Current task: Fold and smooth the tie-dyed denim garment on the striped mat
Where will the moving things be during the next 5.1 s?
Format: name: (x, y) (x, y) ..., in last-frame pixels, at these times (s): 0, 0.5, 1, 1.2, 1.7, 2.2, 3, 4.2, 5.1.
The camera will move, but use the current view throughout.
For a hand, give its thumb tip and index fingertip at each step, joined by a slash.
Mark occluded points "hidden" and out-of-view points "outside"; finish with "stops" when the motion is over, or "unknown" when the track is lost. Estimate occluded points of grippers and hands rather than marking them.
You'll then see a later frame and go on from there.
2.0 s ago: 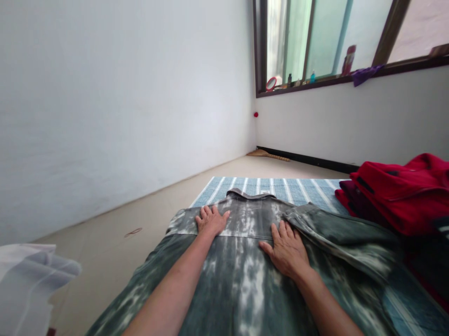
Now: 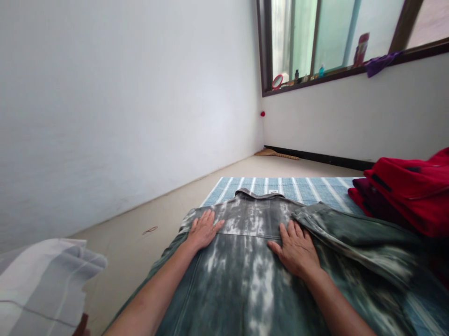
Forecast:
left hand: (223, 221)/(216, 214) (218, 223)/(216, 216) (220, 220)/(215, 211) (220, 218)/(216, 209) (229, 211)/(225, 207) (235, 209)/(235, 204) (237, 207)/(238, 204) (240, 204)/(239, 201) (241, 202)/(239, 202)

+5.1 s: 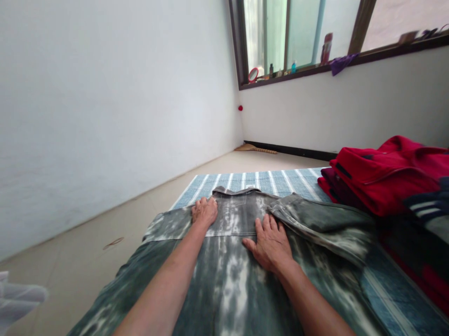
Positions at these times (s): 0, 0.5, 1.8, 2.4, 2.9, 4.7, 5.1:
left hand: (216, 203)/(215, 203) (215, 203)/(217, 205) (222, 202)/(221, 204) (223, 203)/(222, 203) (219, 204)/(217, 203) (154, 223)/(170, 218) (180, 231)/(182, 224)

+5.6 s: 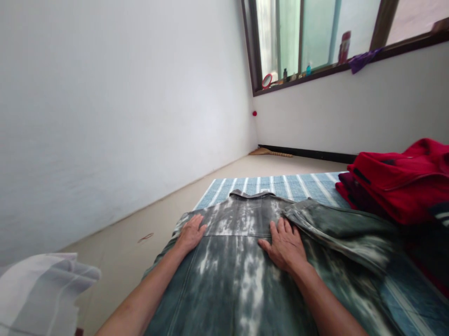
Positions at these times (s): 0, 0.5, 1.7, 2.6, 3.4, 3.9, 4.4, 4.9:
green tie-dyed denim jacket: (245, 265) (245, 265) (245, 265) (245, 265) (245, 265) (245, 265) (250, 252) (251, 252)
left hand: (206, 225)/(206, 217) (224, 211)/(220, 206) (225, 210)/(220, 205) (270, 209)/(271, 202) unknown

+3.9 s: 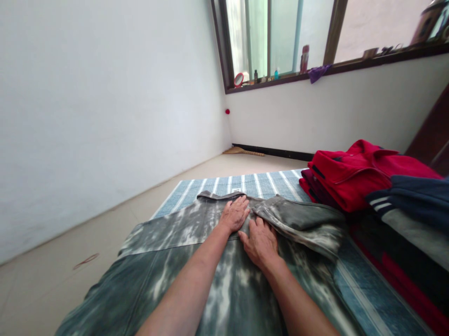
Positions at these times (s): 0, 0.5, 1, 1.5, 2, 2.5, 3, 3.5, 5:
green tie-dyed denim jacket: (214, 267) (214, 267) (214, 268) (215, 267) (215, 268) (214, 270) (214, 272) (213, 274) (213, 277)
left hand: (249, 210)/(250, 203) (249, 210)/(250, 202) (249, 210)/(250, 203) (268, 213)/(262, 203) (271, 212)/(263, 204) (272, 213)/(263, 204) (273, 214)/(266, 204) stops
right hand: (242, 232)/(249, 225) (257, 225)/(269, 203) (267, 220)/(282, 199) (273, 218)/(283, 201) (273, 216)/(281, 202) stops

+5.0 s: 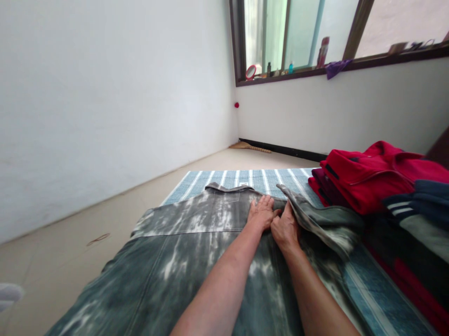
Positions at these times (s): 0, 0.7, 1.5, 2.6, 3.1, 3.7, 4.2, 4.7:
green tie-dyed denim jacket: (220, 263) (216, 267) (216, 266) (221, 263) (223, 264) (227, 265) (230, 285) (194, 305)
right hand: (278, 211)/(285, 199) (277, 215)/(286, 198) (276, 218)/(276, 211) (334, 252)/(342, 232) (333, 248)/(343, 234) (332, 247)/(343, 233) (314, 262)/(322, 239) (297, 330)/(272, 281)

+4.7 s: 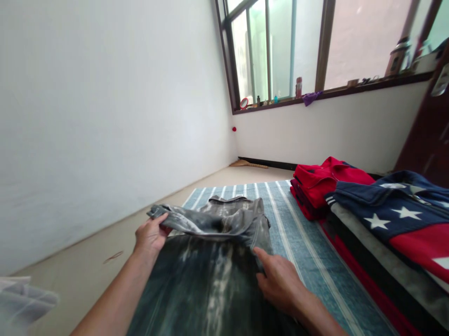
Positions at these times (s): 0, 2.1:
green tie-dyed denim jacket: (205, 264) (211, 243)
left hand: (170, 214)/(164, 210) (226, 220)/(226, 207)
right hand: (266, 276)/(253, 253) (237, 284)/(230, 271)

